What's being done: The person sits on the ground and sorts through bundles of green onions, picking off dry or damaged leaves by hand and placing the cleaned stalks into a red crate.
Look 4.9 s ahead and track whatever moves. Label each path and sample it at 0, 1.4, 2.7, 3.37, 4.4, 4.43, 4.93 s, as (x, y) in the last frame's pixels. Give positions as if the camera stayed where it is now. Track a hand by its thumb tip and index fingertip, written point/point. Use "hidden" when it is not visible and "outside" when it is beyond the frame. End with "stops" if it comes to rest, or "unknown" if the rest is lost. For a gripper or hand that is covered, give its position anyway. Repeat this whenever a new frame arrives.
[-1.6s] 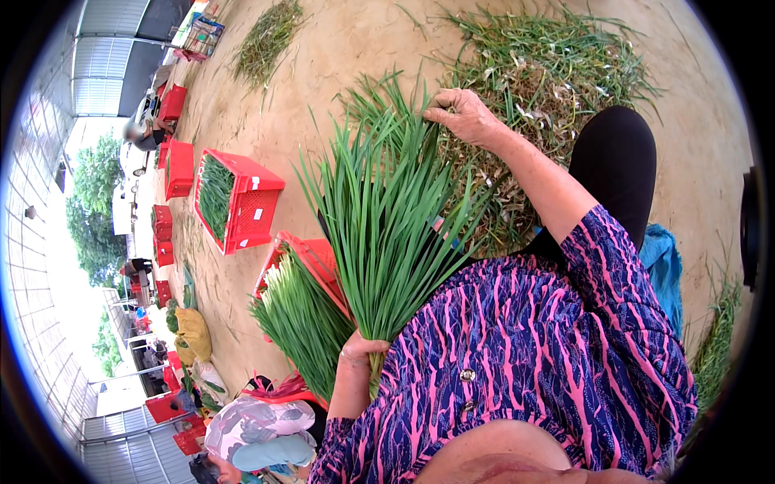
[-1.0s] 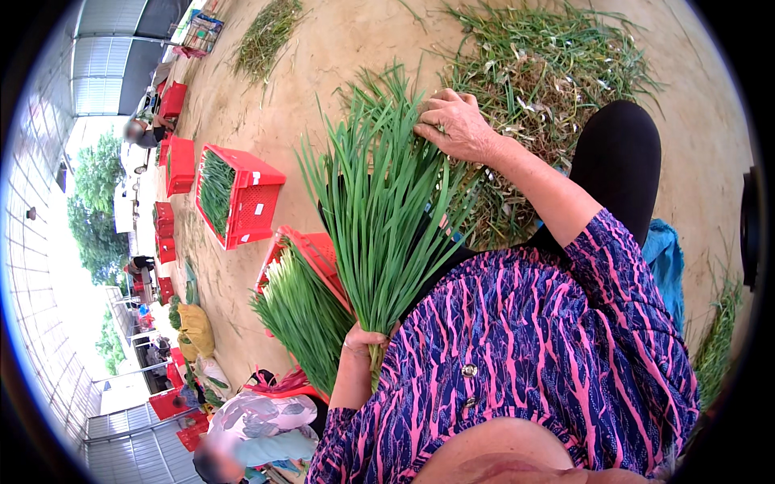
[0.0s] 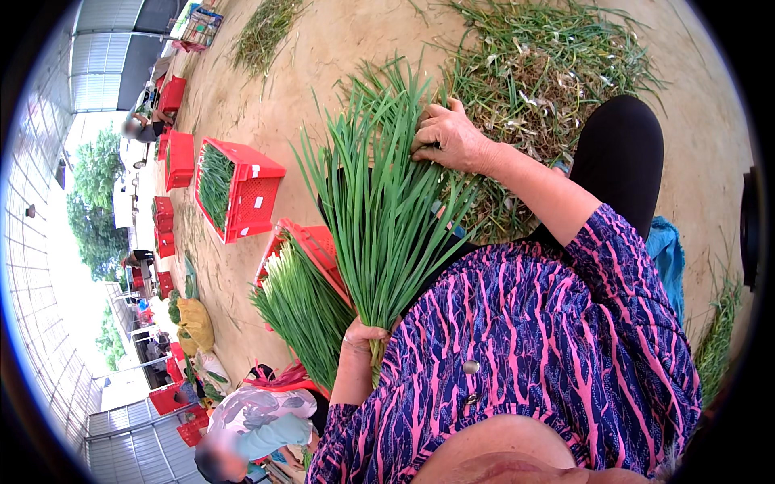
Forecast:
right hand: (422, 158)/(418, 147) (430, 154)/(423, 142) (465, 87)/(465, 82) (439, 116)/(427, 115) (426, 142)/(425, 140) (428, 141)/(429, 138) (464, 80)/(475, 76)

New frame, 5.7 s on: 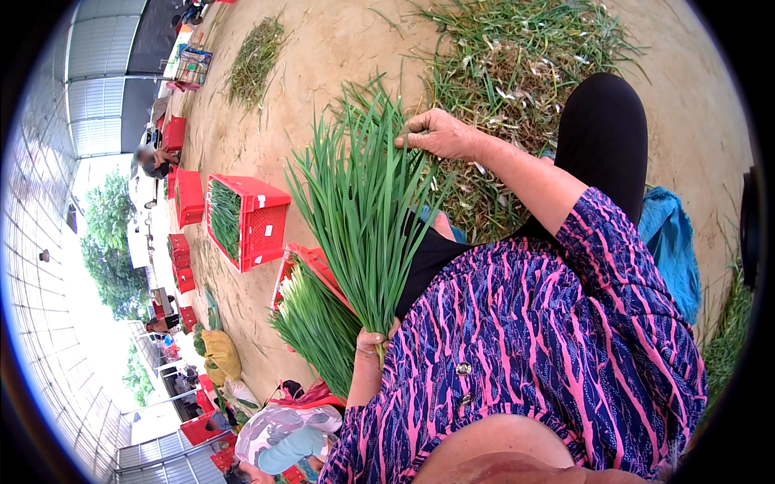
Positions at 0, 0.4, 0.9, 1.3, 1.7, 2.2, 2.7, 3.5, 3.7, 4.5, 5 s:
right hand: (398, 141)/(405, 148) (411, 124)/(416, 123) (425, 142)/(426, 133) (408, 191)/(401, 178) (394, 204)/(387, 195) (387, 204)/(380, 196) (420, 128)/(422, 125) (397, 147)/(398, 146) (397, 146)/(398, 145) (420, 119)/(417, 124) (414, 151)/(403, 155)

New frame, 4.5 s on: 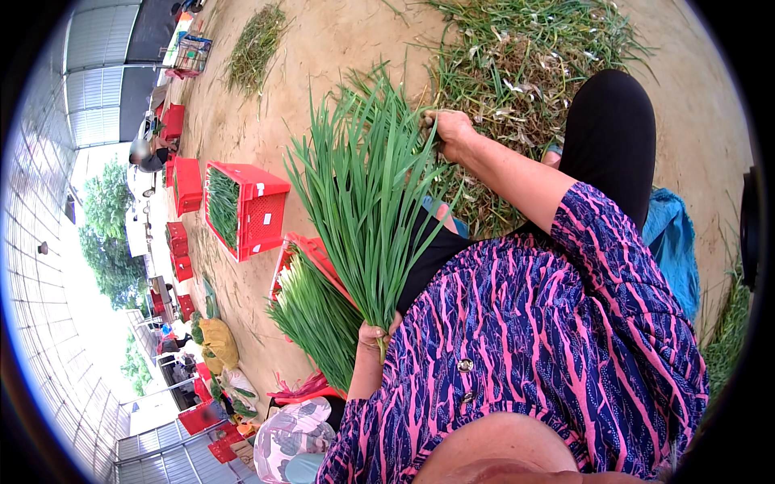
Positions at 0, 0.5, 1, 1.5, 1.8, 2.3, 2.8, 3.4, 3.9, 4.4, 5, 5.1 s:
bunch of green onions: (367, 221) (364, 224) (365, 225) (364, 224) (363, 225) (367, 227) (373, 252) stops
left hand: (382, 330)/(391, 305) (381, 329)/(390, 303) (382, 329)/(390, 301) (380, 331)/(391, 306) (381, 330)/(390, 305) (382, 332)/(391, 309) (383, 342)/(391, 321) (382, 351)/(388, 328) (384, 351)/(392, 326) stops
right hand: (421, 113)/(418, 118) (415, 145)/(403, 148) (408, 161)/(404, 163) (428, 136)/(420, 135) (417, 150)/(411, 149) (420, 126)/(421, 133) (454, 81)/(455, 77) (459, 108)/(452, 111) (415, 120)/(422, 126) (410, 120)/(408, 124) (460, 71)/(466, 73) (462, 70)/(461, 76)

